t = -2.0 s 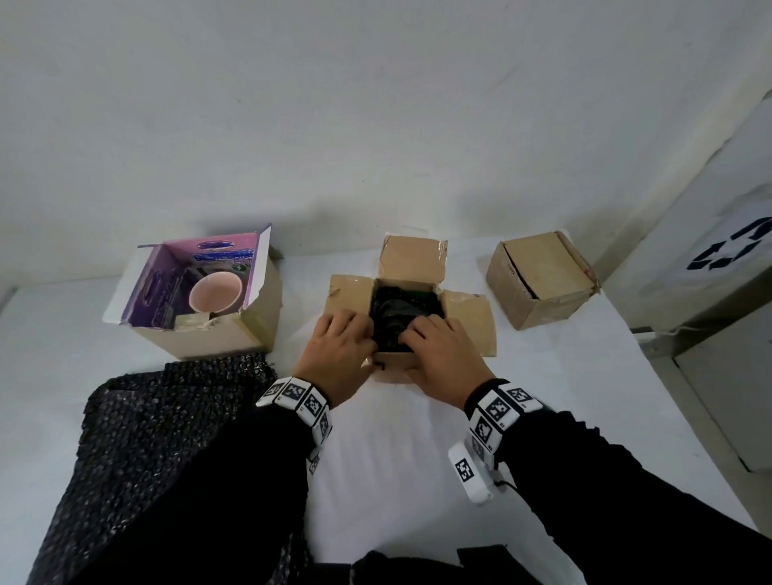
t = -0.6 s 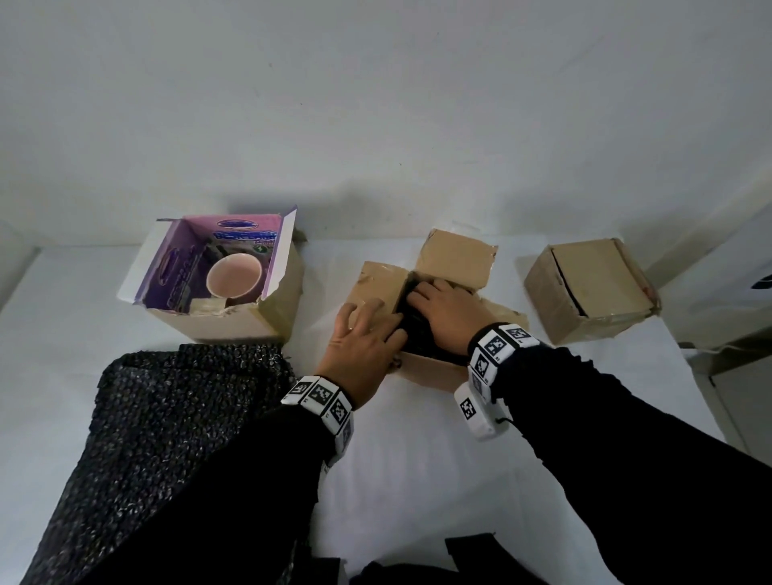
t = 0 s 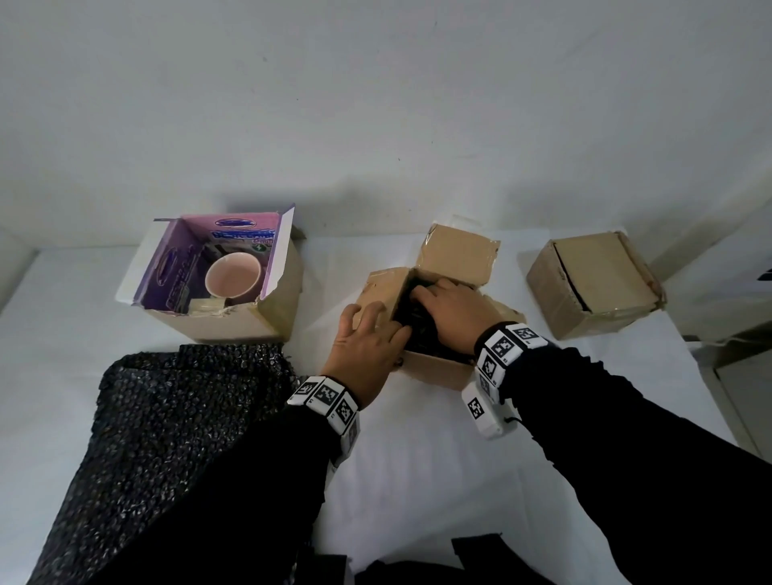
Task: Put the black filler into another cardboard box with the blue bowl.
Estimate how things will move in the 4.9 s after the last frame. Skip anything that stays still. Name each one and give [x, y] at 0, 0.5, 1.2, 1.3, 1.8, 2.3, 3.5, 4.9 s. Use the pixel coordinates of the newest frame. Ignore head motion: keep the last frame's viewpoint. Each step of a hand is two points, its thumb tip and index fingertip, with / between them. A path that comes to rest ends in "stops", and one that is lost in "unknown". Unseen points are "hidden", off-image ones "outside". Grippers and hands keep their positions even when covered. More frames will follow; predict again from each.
black bubble wrap wad: [422, 322] [427, 314] [432, 317] [430, 316] [432, 314] [429, 314] [434, 309] hidden
left hand: [390, 363]/[399, 331] [393, 372]/[406, 336] [400, 387]/[412, 349] [403, 382]/[415, 341] [403, 371]/[404, 353] [400, 369]/[407, 341] [429, 360]/[426, 340] [413, 378]/[415, 353]
right hand: [426, 316]/[414, 301] [439, 335]/[440, 340] [453, 329]/[459, 332] [448, 329]/[459, 331] [450, 370]/[459, 352] [443, 344]/[473, 336] [450, 342]/[471, 339] [473, 374]/[458, 350]

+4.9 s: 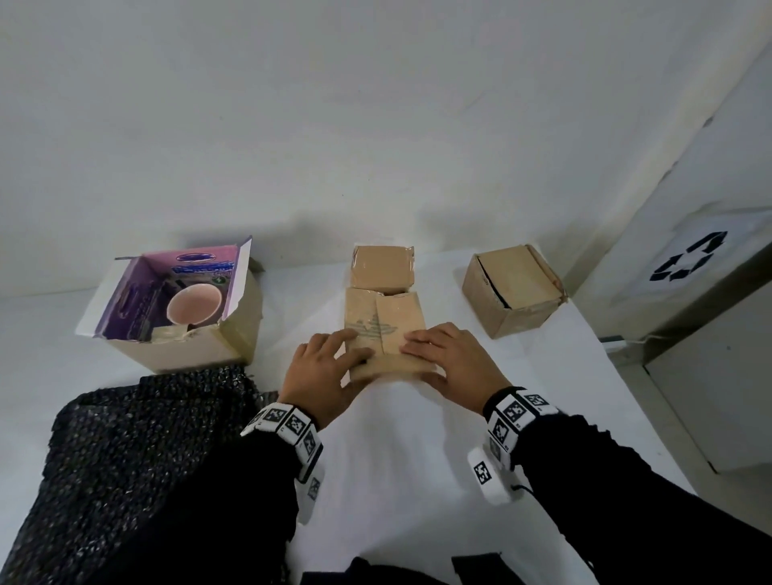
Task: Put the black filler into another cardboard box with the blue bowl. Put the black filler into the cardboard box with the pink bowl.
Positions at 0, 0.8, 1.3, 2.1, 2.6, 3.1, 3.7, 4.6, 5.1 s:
small brown cardboard box: [385, 326] [381, 329] [384, 334] [390, 332] [394, 305] [401, 300] stops
small black bubble wrap piece: hidden hidden hidden hidden hidden hidden [172, 434] [134, 384] [133, 294]
left hand: [367, 378]/[367, 356] [368, 344]/[349, 317] [360, 337]/[347, 346] [349, 347]/[352, 349] [368, 316]/[364, 322] [267, 360]/[263, 361] [140, 512]/[112, 455] [110, 418]/[109, 395] [89, 290]/[95, 276]
right hand: [419, 369]/[405, 350] [378, 250]/[385, 243] [372, 303]/[370, 302] [405, 369]/[383, 348] [425, 326]/[407, 318] [292, 348]/[291, 345] [174, 487]/[183, 471] [121, 372]/[131, 358] [159, 281]/[149, 280]

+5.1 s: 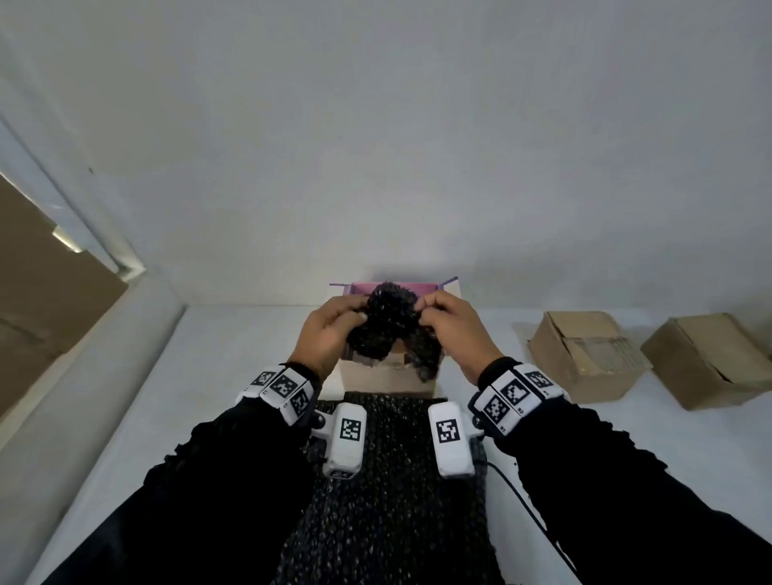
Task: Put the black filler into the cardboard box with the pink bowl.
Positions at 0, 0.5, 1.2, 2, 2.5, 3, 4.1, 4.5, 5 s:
small black bubble wrap piece: [391, 323] [378, 295] [373, 313] [372, 321] stops
small black bubble wrap piece: hidden hidden hidden hidden [379, 466] [390, 437] [409, 270] [402, 289] [401, 300]
left hand: [363, 316]/[373, 304] [362, 301]/[366, 282] [364, 326]/[357, 316] [364, 352]/[369, 351] [360, 496]/[349, 459] [354, 445]/[358, 435] [380, 292]/[376, 285] [384, 313]/[388, 297] [394, 306]/[377, 315]
right hand: [419, 314]/[415, 313] [402, 294]/[383, 278] [388, 322]/[384, 316] [395, 344]/[384, 333] [401, 499]/[402, 463] [427, 417]/[419, 391] [421, 283]/[427, 283] [426, 310]/[420, 300] [425, 305]/[430, 310]

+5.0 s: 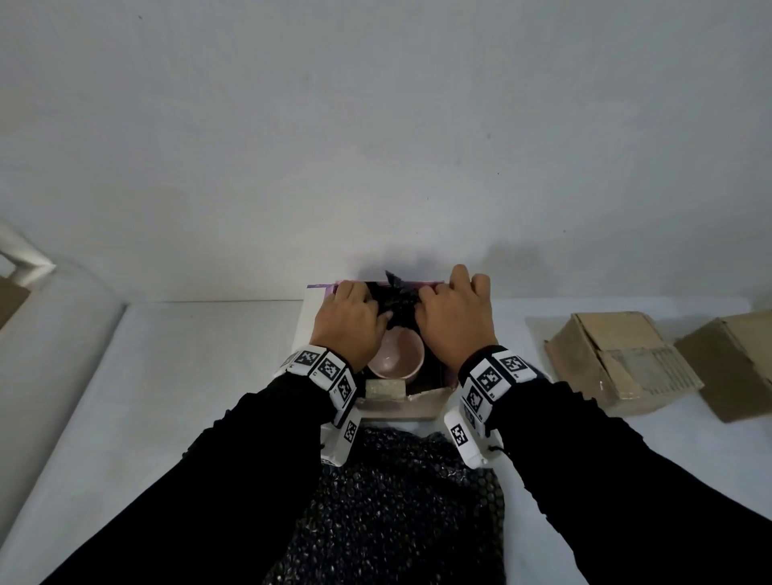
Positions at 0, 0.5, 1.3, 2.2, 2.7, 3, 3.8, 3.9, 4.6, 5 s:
small black bubble wrap piece: [398, 303] [401, 310] [414, 324] [414, 324] [414, 324] [414, 324] [414, 324] [414, 324] hidden hidden
large black bubble wrap sheet: [398, 501] [398, 501] [398, 501] [388, 491] [410, 485] [389, 463] [414, 456] [419, 441] [407, 436] [388, 398]
left hand: [389, 312]/[368, 320] [384, 313]/[379, 315] [366, 370]/[369, 357] outside/[306, 505] [353, 530]/[336, 502] [310, 450]/[319, 427] [326, 426]/[348, 412] [323, 420]/[342, 409] [306, 405]/[310, 394] [339, 433]/[313, 362]
right hand: [429, 310]/[435, 316] [413, 327]/[434, 331] [408, 389]/[409, 384] [457, 487]/[441, 436] [487, 436]/[530, 476] [466, 499]/[442, 444] [457, 501]/[469, 488] [467, 490]/[480, 469] [454, 509]/[448, 447] [511, 446]/[483, 417]

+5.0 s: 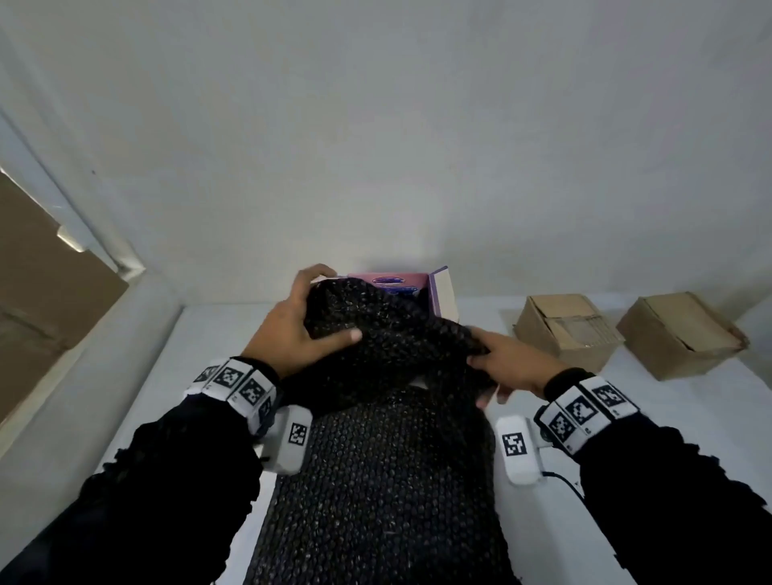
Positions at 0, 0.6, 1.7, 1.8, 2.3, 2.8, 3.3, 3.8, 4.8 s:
large black bubble wrap sheet: [386, 344] [398, 254] [402, 302] [400, 303] [403, 300] [408, 304] [411, 306] [405, 317] [406, 338]
left hand: [353, 329]/[338, 286] [348, 280]/[361, 268] [361, 331]/[360, 323] [354, 340]/[358, 325] [369, 330]/[368, 334] [373, 338]/[380, 281] [373, 338]/[376, 339] [385, 347]/[371, 354] [389, 347]/[377, 342]
right hand: [467, 356]/[448, 338] [443, 247]/[458, 245] [388, 338]/[413, 342] [381, 342]/[411, 348] [385, 356]/[390, 349] [407, 338]/[401, 294] [409, 332]/[401, 326] [403, 336]/[402, 296] [423, 324]/[425, 324]

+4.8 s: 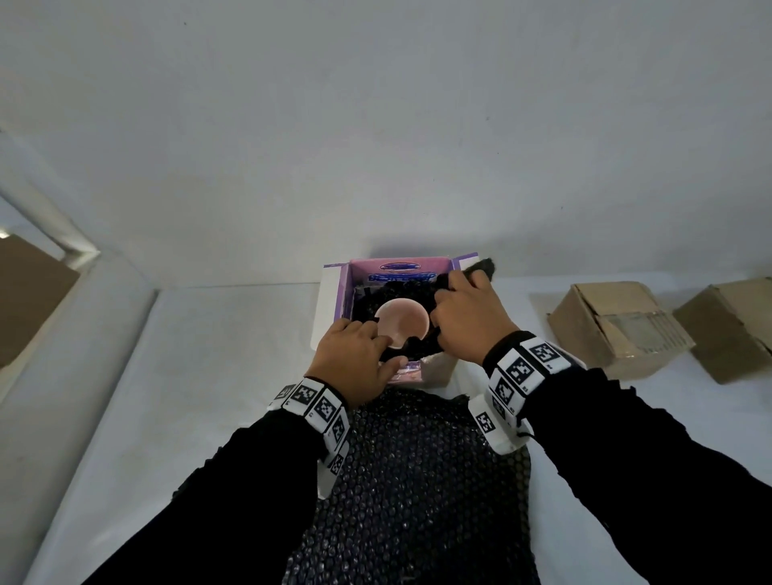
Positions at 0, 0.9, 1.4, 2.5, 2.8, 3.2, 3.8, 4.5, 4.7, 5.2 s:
thin black bubble wrap sheet: [416, 468] [416, 468] [416, 468] [416, 468] [416, 468] [395, 476] [415, 476] [392, 343] [397, 314] [388, 268]
left hand: [404, 358]/[388, 344] [390, 363]/[385, 356] [394, 357]/[380, 351] [387, 372]/[385, 372] [374, 468]/[372, 452] [380, 532]/[358, 438] [371, 435]/[365, 413] [354, 381]/[319, 357] [306, 355]/[322, 326] [355, 313]/[344, 274]
right hand: [446, 326]/[448, 324] [459, 323]/[455, 305] [429, 330]/[445, 334] [428, 376]/[436, 373] [439, 489]/[442, 431] [438, 486]/[438, 463] [441, 472]/[456, 450] [435, 341]/[432, 323] [444, 289]/[423, 276] [445, 250]/[421, 243]

